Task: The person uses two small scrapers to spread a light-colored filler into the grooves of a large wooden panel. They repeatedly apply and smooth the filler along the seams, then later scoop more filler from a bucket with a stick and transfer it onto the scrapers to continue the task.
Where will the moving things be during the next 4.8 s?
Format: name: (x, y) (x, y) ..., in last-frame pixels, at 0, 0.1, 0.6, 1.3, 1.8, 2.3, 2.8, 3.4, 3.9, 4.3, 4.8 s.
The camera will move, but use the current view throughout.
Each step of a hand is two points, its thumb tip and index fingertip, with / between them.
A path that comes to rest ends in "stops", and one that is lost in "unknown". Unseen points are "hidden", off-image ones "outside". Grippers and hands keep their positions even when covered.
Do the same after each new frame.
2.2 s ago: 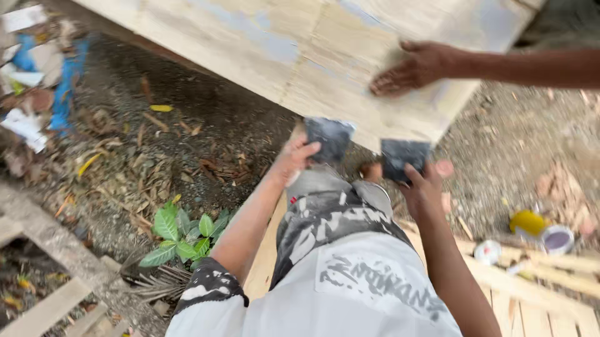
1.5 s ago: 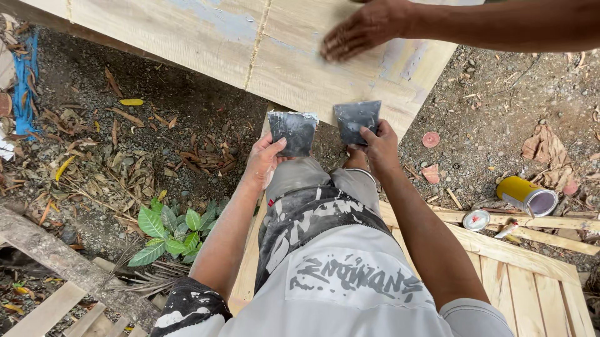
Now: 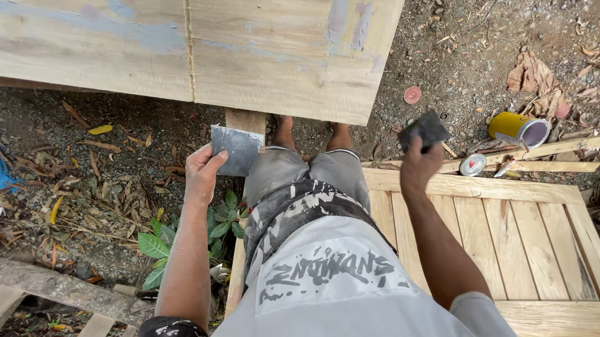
dark square scraper with filler-coated edge: (236, 151) (236, 140) (246, 125) (347, 125) (312, 129) (230, 135) (246, 131) (237, 134) (244, 119) (254, 118) (268, 109)
dark square scraper: (423, 132) (446, 146) (285, 93) (285, 93) (285, 93) (286, 93) (290, 90) (288, 90) (289, 93) (332, 76) (361, 51)
left hand: (224, 151)/(230, 144) (226, 147)/(232, 140) (239, 138)/(247, 133) (320, 143)/(321, 135) (298, 141)/(289, 125) (227, 150)/(223, 146) (236, 149)/(235, 143) (231, 136)/(224, 129) (240, 122)/(238, 118) (247, 120)/(248, 115) (269, 114)/(265, 113)
right hand: (408, 131)/(411, 131) (431, 148)/(435, 143) (312, 113)/(317, 111) (354, 123)/(346, 118) (322, 134)/(315, 129) (288, 99)/(318, 87) (296, 98)/(319, 87) (286, 102)/(316, 89) (285, 102)/(315, 86) (337, 74)/(345, 72) (369, 56)/(364, 33)

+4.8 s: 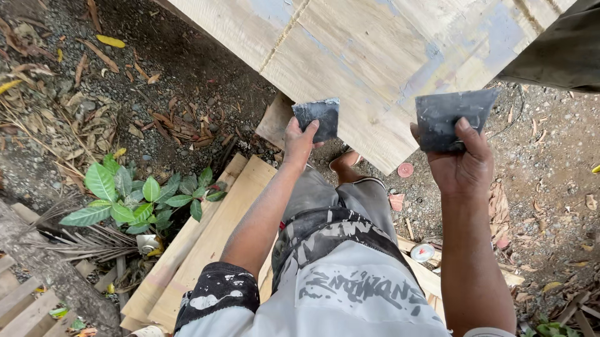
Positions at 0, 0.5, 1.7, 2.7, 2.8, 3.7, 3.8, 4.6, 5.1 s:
dark square scraper with filler-coated edge: (317, 120) (273, 103) outside outside outside outside outside outside outside
dark square scraper: (453, 120) (409, 113) outside outside outside outside outside outside outside
left hand: (316, 125)/(311, 122) (265, 101)/(266, 103) outside outside outside outside outside outside outside
right hand: (458, 127)/(458, 107) (423, 112)/(428, 103) outside outside outside outside outside outside outside

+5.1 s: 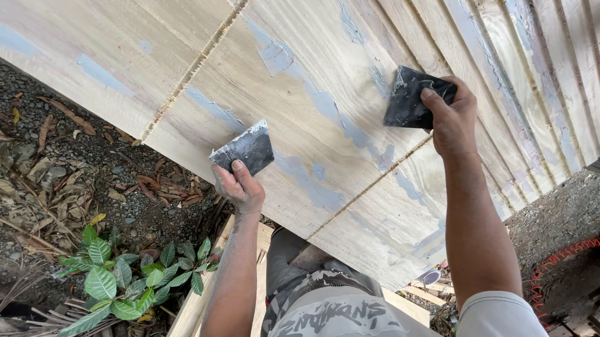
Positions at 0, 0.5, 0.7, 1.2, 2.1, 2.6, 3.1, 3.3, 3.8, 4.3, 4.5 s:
dark square scraper: (416, 98) (361, 41) (345, 31) (326, 20) (394, 62) (392, 62) (393, 46) (393, 42) (389, 47) (402, 83) (407, 99)
right hand: (426, 90)/(430, 81) (370, 24)/(370, 17) (362, 8)/(363, 1) (336, 3)/outside (399, 49)/(401, 39) (395, 47)/(397, 37) (395, 29)/(398, 20) (397, 25)/(399, 16) (395, 28)/(395, 23) unknown

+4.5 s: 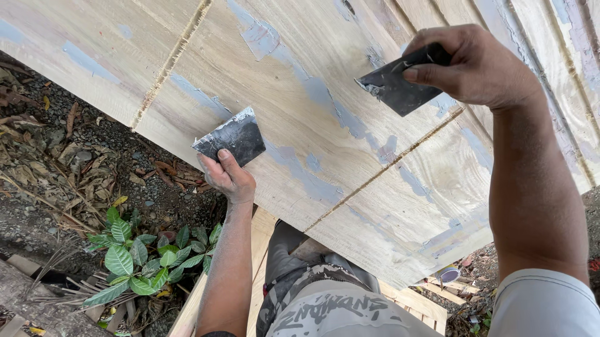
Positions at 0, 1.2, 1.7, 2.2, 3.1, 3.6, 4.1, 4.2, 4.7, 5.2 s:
dark square scraper with filler-coated edge: (232, 139) (231, 176) (400, 311) (390, 310) (285, 237) (212, 185) (239, 187) (249, 188) (304, 230) (284, 239)
dark square scraper: (403, 82) hidden (412, 333) outside (409, 267) (451, 272) (412, 277) (411, 292) (394, 319) (401, 300)
left hand: (222, 150)/(209, 140) (221, 190)/(212, 169) (403, 313)/(405, 301) (388, 314)/(384, 306) (275, 241)/(278, 235) (202, 182)/(203, 178) (232, 183)/(237, 171) (240, 188)/(245, 178) (306, 228)/(310, 218) (283, 236)/(282, 229)
right hand: (409, 72)/(406, 67) (429, 313)/(431, 310) (417, 336)/(417, 333) outside (414, 272)/(416, 263) (455, 272)/(457, 266) (417, 279)/(418, 271) (416, 294)/(417, 285) (398, 327)/(401, 322) (410, 303)/(415, 300)

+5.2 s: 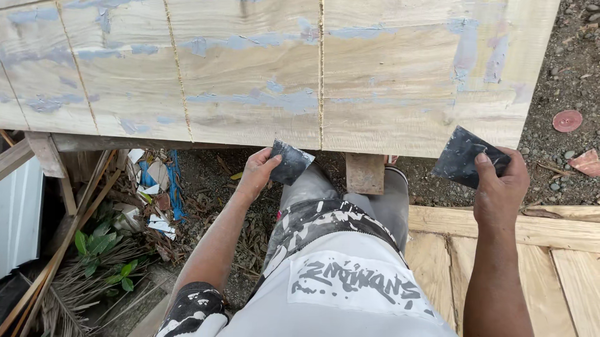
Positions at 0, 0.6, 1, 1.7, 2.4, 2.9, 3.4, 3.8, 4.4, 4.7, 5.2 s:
dark square scraper with filler-coated edge: (290, 163) (229, 140) (224, 146) (214, 143) (201, 145) (201, 160) (182, 185) (140, 166) (96, 91) (95, 88) (89, 89)
dark square scraper: (468, 159) (321, 110) (317, 108) (281, 97) (288, 97) (249, 122) (243, 141) (212, 136) (157, 108) (155, 57) (160, 9)
left hand: (280, 157)/(285, 157) (220, 137)/(227, 133) (216, 141)/(223, 138) (202, 139)/(210, 136) (191, 139)/(200, 136) (195, 156)/(204, 155) (172, 182)/(179, 177) (131, 166)/(136, 161) (89, 86)/(96, 83) (88, 88)/(92, 88) (82, 87)/(85, 89)
right hand: (480, 154)/(491, 148) (326, 105)/(330, 105) (322, 101)/(326, 102) (283, 88)/(286, 88) (293, 89)/(297, 90) (250, 111)/(252, 106) (243, 129)/(242, 126) (213, 128)/(216, 122) (157, 101)/(162, 94) (155, 52)/(160, 44) outside/(163, 1)

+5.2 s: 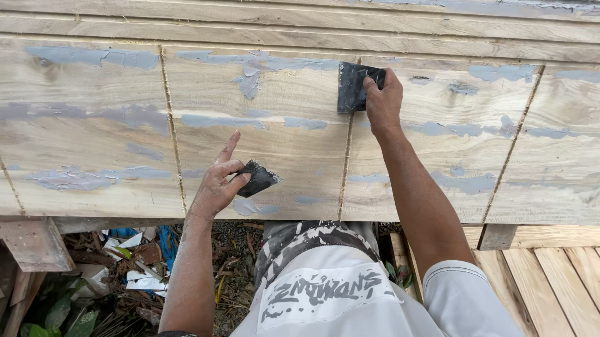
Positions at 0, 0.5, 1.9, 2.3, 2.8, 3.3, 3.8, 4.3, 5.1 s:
dark square scraper with filler-coated edge: (255, 179) (253, 171) (313, 189) (325, 222) (341, 258) (347, 268) (351, 251) (327, 224) (255, 151)
dark square scraper: (358, 87) (338, 92) (420, 261) (423, 240) (418, 224) (423, 222) (427, 219) (404, 251) (340, 222)
left hand: (247, 177)/(246, 178) (244, 171)/(243, 171) (308, 176)/(312, 174) (325, 211)/(326, 202) (348, 250)/(344, 239) (351, 256)/(347, 250) (353, 240)/(351, 235) (323, 216)/(325, 212) (241, 145)/(246, 139)
right hand: (366, 78)/(368, 81) (347, 83)/(346, 81) (429, 261)/(430, 256) (430, 241)/(431, 241) (427, 224)/(426, 221) (422, 193)/(422, 194) (436, 217)/(433, 211) (412, 256)/(415, 253) (350, 219)/(360, 212)

